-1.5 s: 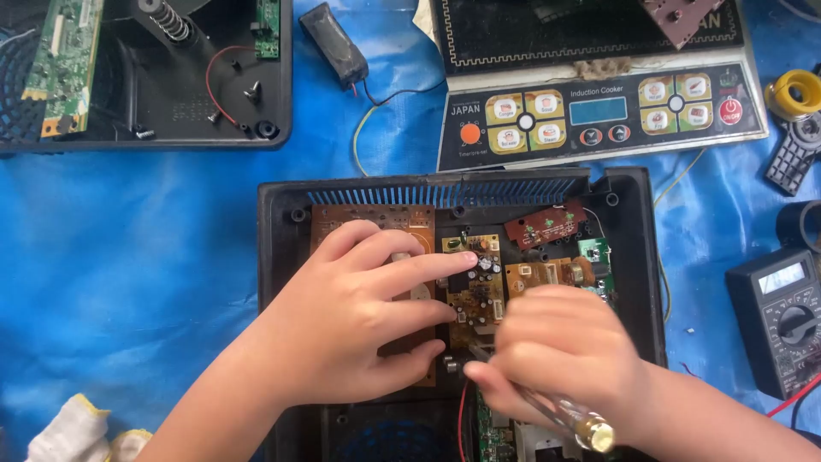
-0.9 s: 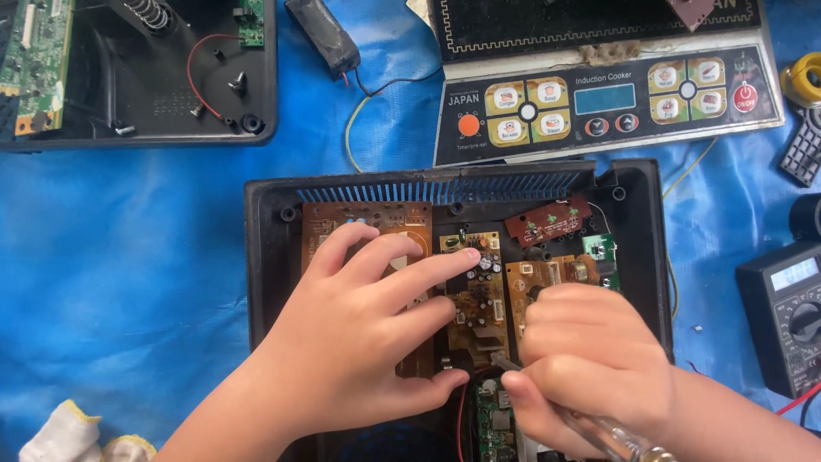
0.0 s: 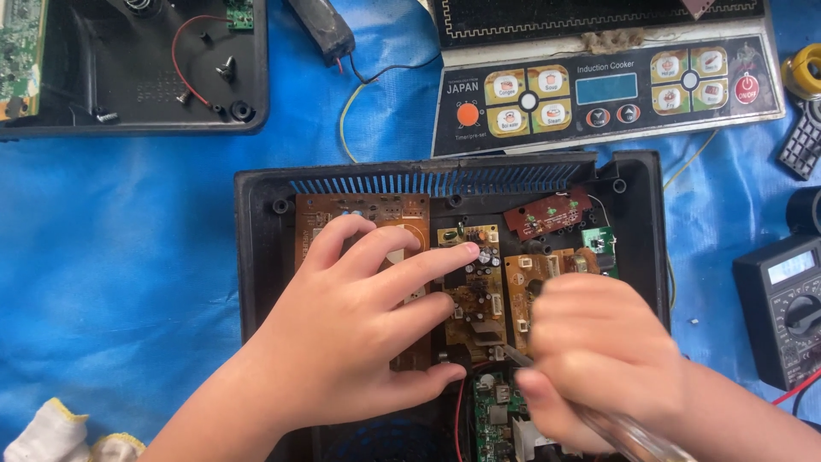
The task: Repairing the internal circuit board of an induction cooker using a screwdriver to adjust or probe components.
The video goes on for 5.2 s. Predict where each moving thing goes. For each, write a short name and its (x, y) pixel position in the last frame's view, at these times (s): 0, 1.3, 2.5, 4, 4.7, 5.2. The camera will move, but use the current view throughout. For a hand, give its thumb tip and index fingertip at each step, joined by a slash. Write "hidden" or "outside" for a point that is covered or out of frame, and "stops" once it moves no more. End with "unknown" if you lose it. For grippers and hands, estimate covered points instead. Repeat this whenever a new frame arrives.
clear tester screwdriver with brass cap: (590, 415) (581, 419) (539, 416) (559, 400) (562, 410) (562, 417)
right hand: (526, 380)/(574, 386) (509, 379)/(557, 386) (468, 375)/(529, 377) (492, 373)/(548, 372) (501, 397)/(535, 381) (500, 403)/(538, 385)

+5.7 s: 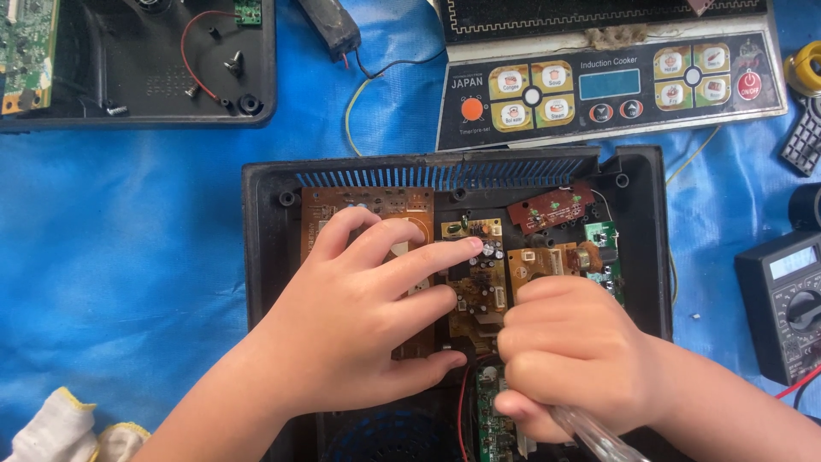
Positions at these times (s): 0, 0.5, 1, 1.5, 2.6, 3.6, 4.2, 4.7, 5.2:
clear tester screwdriver with brass cap: (571, 417) (547, 403) (551, 376) (586, 380) (702, 345) (665, 282) (670, 285) (645, 285) (634, 283)
left hand: (461, 354)/(423, 315) (458, 353)/(426, 314) (461, 352)/(427, 316) (461, 353)/(426, 314) (463, 354)/(433, 312) (462, 355)/(442, 316) (464, 355)/(445, 324) (463, 354)/(455, 314) (466, 355)/(456, 312)
right hand: (511, 406)/(545, 385) (481, 384)/(527, 372) (486, 349)/(544, 358) (509, 349)/(558, 364) (725, 337)/(628, 320) (648, 243)/(619, 265) (637, 244)/(620, 267) (613, 252)/(599, 271) (598, 262)/(593, 286)

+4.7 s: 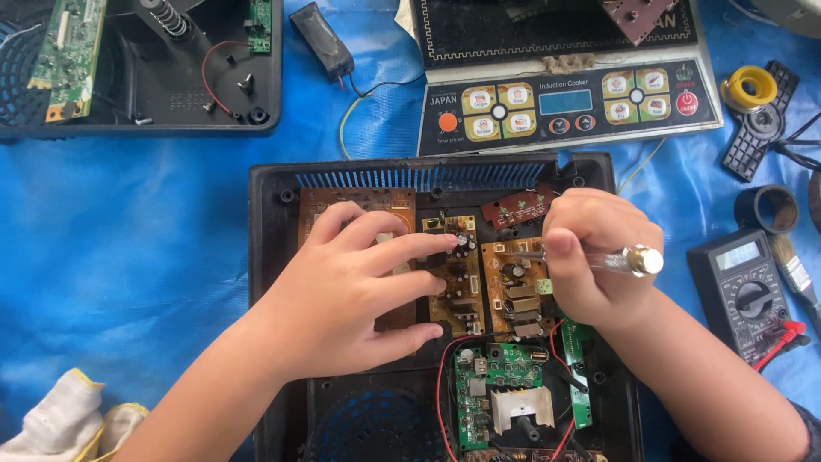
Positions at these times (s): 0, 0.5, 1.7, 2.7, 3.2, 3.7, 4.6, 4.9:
clear tester screwdriver with brass cap: (586, 258) (576, 256) (569, 275) (610, 263) (568, 236) (600, 250) (597, 251) (617, 238)
right hand: (556, 229)/(553, 252) (543, 237)/(548, 265) (528, 245)/(555, 286) (579, 243)/(571, 264) (539, 205)/(555, 251) (561, 219)/(557, 248) (553, 226)/(552, 260) (552, 218)/(579, 255)

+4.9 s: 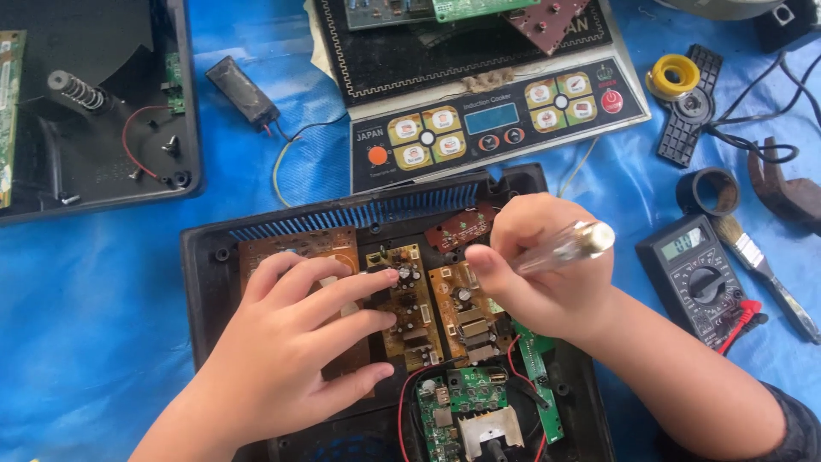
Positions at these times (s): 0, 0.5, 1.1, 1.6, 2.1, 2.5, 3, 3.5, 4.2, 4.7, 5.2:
clear tester screwdriver with brass cap: (539, 258) (507, 271) (483, 250) (495, 247) (515, 242) (514, 247) (495, 254) (517, 249) (523, 248) (528, 252) (546, 251)
right hand: (471, 247)/(510, 277) (465, 260)/(503, 286) (447, 241)/(451, 192) (461, 231)/(459, 212) (483, 221)/(485, 209) (479, 226)/(481, 214) (463, 234)/(455, 221) (486, 223)/(483, 216) (490, 229)/(494, 214) (499, 229)/(509, 215) (529, 230)/(541, 215)

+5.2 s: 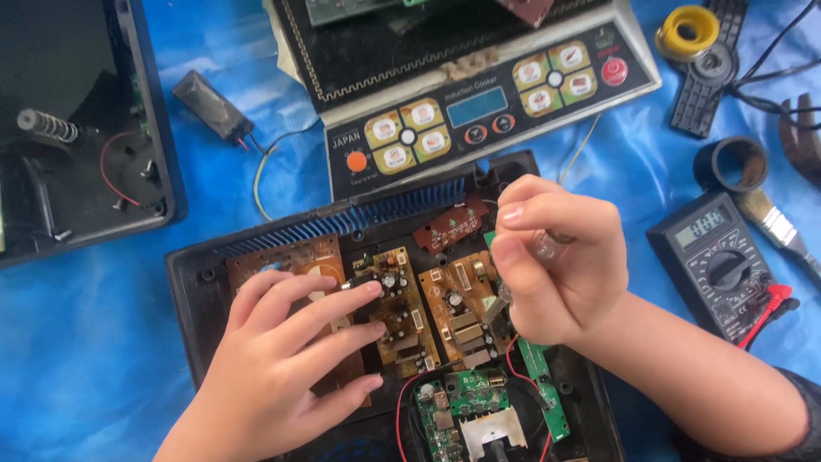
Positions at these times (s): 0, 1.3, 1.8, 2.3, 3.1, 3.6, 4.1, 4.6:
clear tester screwdriver with brass cap: (529, 263) (492, 243) (478, 260) (478, 266) (473, 260) (468, 248) (477, 245) (474, 240)
right hand: (510, 239)/(520, 224) (483, 222)/(457, 215) (452, 239)/(430, 230) (452, 249)/(437, 239) (449, 255)/(424, 235) (441, 239)/(416, 224) (447, 230)/(426, 216) (440, 222)/(418, 212)

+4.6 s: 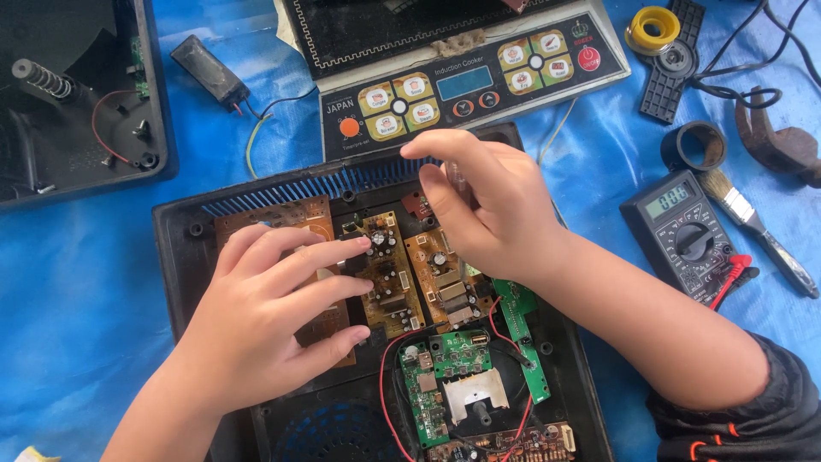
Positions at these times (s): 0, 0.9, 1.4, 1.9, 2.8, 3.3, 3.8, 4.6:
clear tester screwdriver with brass cap: (462, 187) (475, 207) (475, 208) (475, 211) (478, 242) (478, 241) (485, 237) (497, 231)
right hand: (431, 170)/(411, 158) (479, 135)/(445, 115) (477, 135)/(443, 113) (473, 146)/(438, 116) (462, 206)/(414, 201) (457, 207)/(413, 210) (468, 203)/(425, 204) (468, 197)/(428, 201)

